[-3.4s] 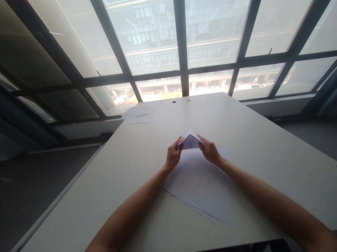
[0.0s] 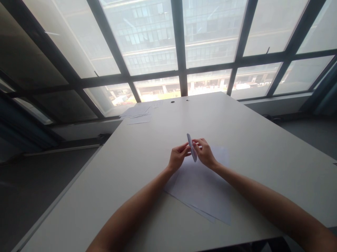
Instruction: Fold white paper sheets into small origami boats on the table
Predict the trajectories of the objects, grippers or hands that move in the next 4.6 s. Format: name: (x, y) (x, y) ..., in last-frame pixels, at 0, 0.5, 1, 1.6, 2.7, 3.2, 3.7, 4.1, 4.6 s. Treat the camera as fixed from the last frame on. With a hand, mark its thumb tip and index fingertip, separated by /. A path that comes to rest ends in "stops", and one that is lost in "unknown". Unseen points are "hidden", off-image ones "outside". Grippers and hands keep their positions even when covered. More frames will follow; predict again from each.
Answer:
left hand: (190, 147)/(192, 142) (188, 146)/(190, 142) (185, 146)/(186, 139) (186, 148)/(189, 139) (189, 149)/(186, 138) (186, 146)/(183, 137) (191, 149)/(191, 147) (189, 149)/(191, 149) (190, 149)/(191, 150)
right hand: (193, 144)/(191, 141) (194, 146)/(190, 140) (196, 146)/(191, 140) (196, 149)/(191, 137) (198, 149)/(189, 142) (191, 149)/(190, 144) (192, 146)/(193, 150) (193, 147)/(192, 149) (191, 147)/(194, 153)

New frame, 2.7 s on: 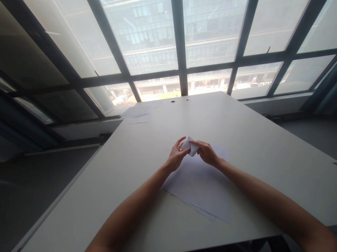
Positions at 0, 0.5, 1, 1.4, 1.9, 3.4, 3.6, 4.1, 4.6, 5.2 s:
white origami paper boat: (190, 146) (188, 142) (189, 143) (190, 148) (190, 153) (189, 146) (188, 144) (187, 139) (185, 140) (193, 149)
left hand: (189, 148)/(186, 137) (186, 145)/(183, 137) (191, 148)/(191, 146) (189, 148)/(190, 148) (190, 148)/(191, 150) (180, 142)/(183, 141) (177, 141)/(179, 139) (172, 138)/(173, 139) (181, 143)/(181, 137) (183, 145)/(189, 140)
right hand: (198, 148)/(189, 141) (191, 148)/(189, 144) (192, 145)/(193, 149) (193, 146)/(192, 149) (191, 146)/(194, 152) (197, 140)/(194, 141) (198, 140)/(196, 140) (202, 136)/(201, 136) (199, 140)/(198, 138) (193, 147)/(194, 146)

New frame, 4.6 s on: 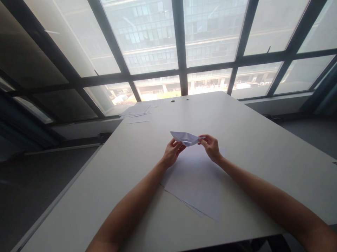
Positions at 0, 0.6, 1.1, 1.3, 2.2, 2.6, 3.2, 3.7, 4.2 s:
white origami paper boat: (186, 139) (193, 148) (190, 151) (189, 151) (190, 150) (190, 150) (183, 141) (187, 142) (186, 146)
left hand: (182, 142)/(182, 137) (184, 144)/(189, 139) (192, 148)/(191, 149) (191, 149)/(189, 150) (190, 148)/(189, 152) (191, 151)/(189, 153) (183, 142)/(183, 143) (179, 138)/(180, 137) (175, 137)/(175, 135)
right hand: (199, 139)/(199, 138) (194, 146)/(194, 145) (192, 146)/(195, 147) (192, 148)/(195, 148) (193, 148)/(197, 149) (193, 148)/(196, 149) (192, 147)/(192, 136) (194, 145)/(193, 137) (200, 141)/(199, 133)

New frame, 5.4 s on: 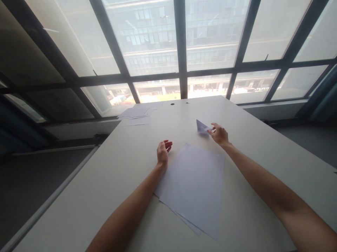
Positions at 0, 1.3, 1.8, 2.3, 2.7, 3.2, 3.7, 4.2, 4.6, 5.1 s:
left hand: (163, 142)/(168, 141) (185, 150)/(189, 148) (195, 127)/(199, 125) (197, 131)/(202, 129) (197, 130)/(202, 128) (196, 131)/(202, 127) (188, 123)/(191, 120) (194, 126)/(192, 121) (196, 122)/(192, 117) (188, 137)/(193, 134)
right hand: (209, 130)/(211, 125) (206, 123)/(207, 124) (200, 125)/(203, 124) (202, 125)/(203, 123) (205, 122)/(204, 123) (205, 127)/(204, 128) (213, 127)/(209, 123) (208, 133)/(207, 129) (205, 130)/(206, 128) (207, 133)/(207, 132)

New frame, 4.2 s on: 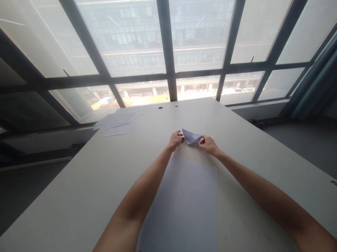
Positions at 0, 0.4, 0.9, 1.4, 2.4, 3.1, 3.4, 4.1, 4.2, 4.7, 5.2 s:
white paper sheet: (184, 205) (184, 205) (184, 205) (188, 199) (188, 194) (184, 190) (183, 172) (175, 167) (176, 169) (176, 169) (175, 172)
white paper sheet: hidden hidden hidden (149, 250) (146, 246) outside outside (184, 230) (187, 230) outside outside
left hand: (183, 137)/(181, 131) (185, 133)/(181, 126) (175, 155)/(180, 151) (174, 195)/(174, 178) (172, 196)/(173, 179) (170, 193)/(169, 175) (166, 194)/(168, 180) (162, 191)/(166, 185) (159, 189)/(163, 183) (161, 188)/(163, 175) (163, 190)/(167, 184)
right hand: (198, 145)/(198, 140) (195, 142)/(196, 139) (197, 146)/(197, 145) (187, 171)/(184, 164) (193, 166)/(191, 159) (197, 162)/(195, 158) (203, 157)/(202, 154) (186, 193)/(172, 186) (185, 197)/(170, 191) (182, 194)/(172, 189) (176, 204)/(168, 201)

